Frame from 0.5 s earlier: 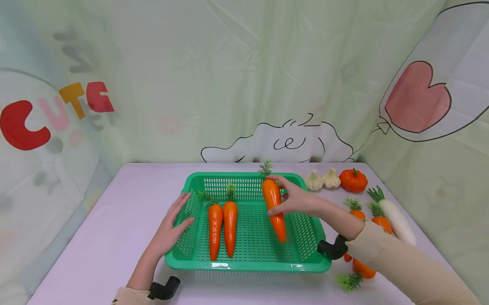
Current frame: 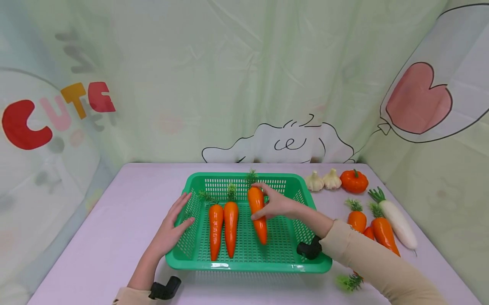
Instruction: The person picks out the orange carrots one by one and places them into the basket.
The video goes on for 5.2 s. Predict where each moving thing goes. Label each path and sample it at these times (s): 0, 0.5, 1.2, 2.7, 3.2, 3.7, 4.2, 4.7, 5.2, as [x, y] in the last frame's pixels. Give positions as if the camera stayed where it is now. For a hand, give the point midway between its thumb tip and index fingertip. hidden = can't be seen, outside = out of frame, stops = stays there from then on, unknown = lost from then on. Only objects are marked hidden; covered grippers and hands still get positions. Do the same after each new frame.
orange carrot with green top: [258, 213] [250, 215] [248, 219] [247, 227] stops
right hand: [263, 201] [255, 203] [253, 209] [254, 210] [270, 202] [298, 194] [333, 194] [353, 197] [359, 200]

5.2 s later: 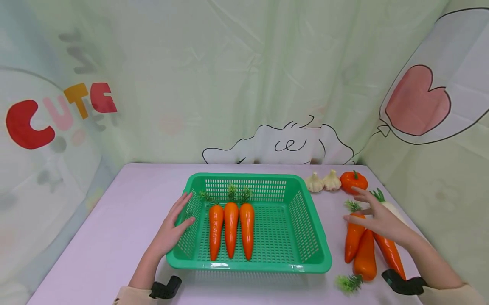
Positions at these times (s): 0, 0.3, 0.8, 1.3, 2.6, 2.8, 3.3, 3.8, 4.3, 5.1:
orange carrot with green top: [354, 235] [354, 235] [354, 235] [352, 235] [348, 234] [349, 229] [350, 222] [340, 214] [320, 212] [284, 215]
right hand: [359, 200] [361, 204] [362, 208] [363, 212] [357, 214] [359, 210] [359, 201] [350, 190] [329, 187] [289, 192]

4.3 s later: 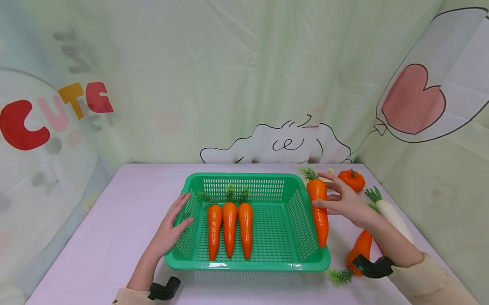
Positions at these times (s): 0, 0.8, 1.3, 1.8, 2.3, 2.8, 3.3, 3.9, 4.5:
orange carrot with green top: [319, 211] [283, 214] [269, 221] [262, 227] [257, 229] stops
right hand: [327, 185] [287, 191] [272, 201] [266, 207] [263, 210] [263, 204] [267, 194] [306, 194] [361, 205]

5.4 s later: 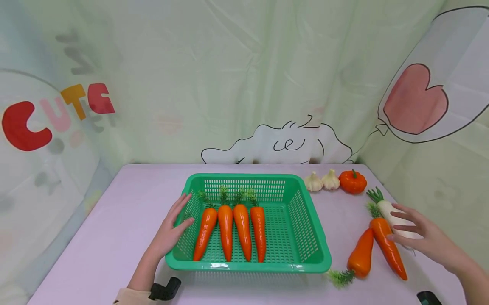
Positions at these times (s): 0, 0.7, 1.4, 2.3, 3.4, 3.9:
orange carrot with green top: [387, 245] [386, 245] [383, 244] [380, 236] [327, 217] [297, 217]
right hand: [399, 217] [395, 227] [385, 230] [388, 221] [337, 199] [306, 199]

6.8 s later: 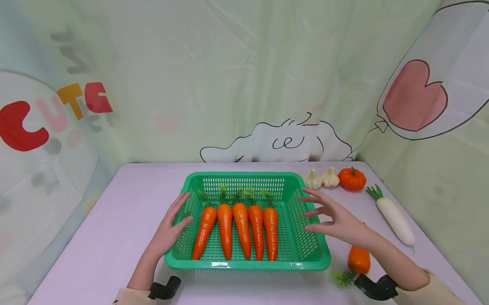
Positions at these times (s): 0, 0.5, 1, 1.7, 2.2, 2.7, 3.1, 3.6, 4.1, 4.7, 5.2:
orange carrot with green top: [359, 256] [359, 256] [359, 256] [360, 252] [359, 251] [356, 252] [365, 250] [362, 237] [342, 221] [302, 212] [290, 223]
right hand: [314, 207] [346, 212] [369, 223] [370, 250] [366, 252] [361, 247] [367, 238] [368, 216] [351, 199] [311, 193] [295, 205]

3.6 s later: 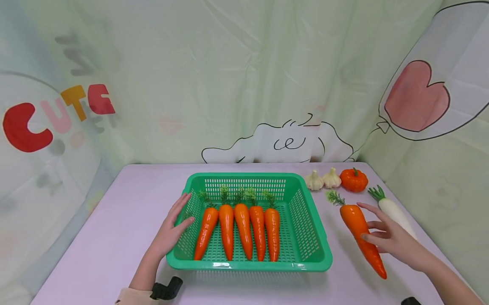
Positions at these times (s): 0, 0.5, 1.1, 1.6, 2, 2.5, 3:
orange carrot with green top: [363, 238] [343, 221] [303, 213] [291, 223] [289, 228] [288, 231] [292, 232]
right hand: [370, 217] [353, 199] [312, 194] [296, 206] [292, 212] [293, 215] [294, 208]

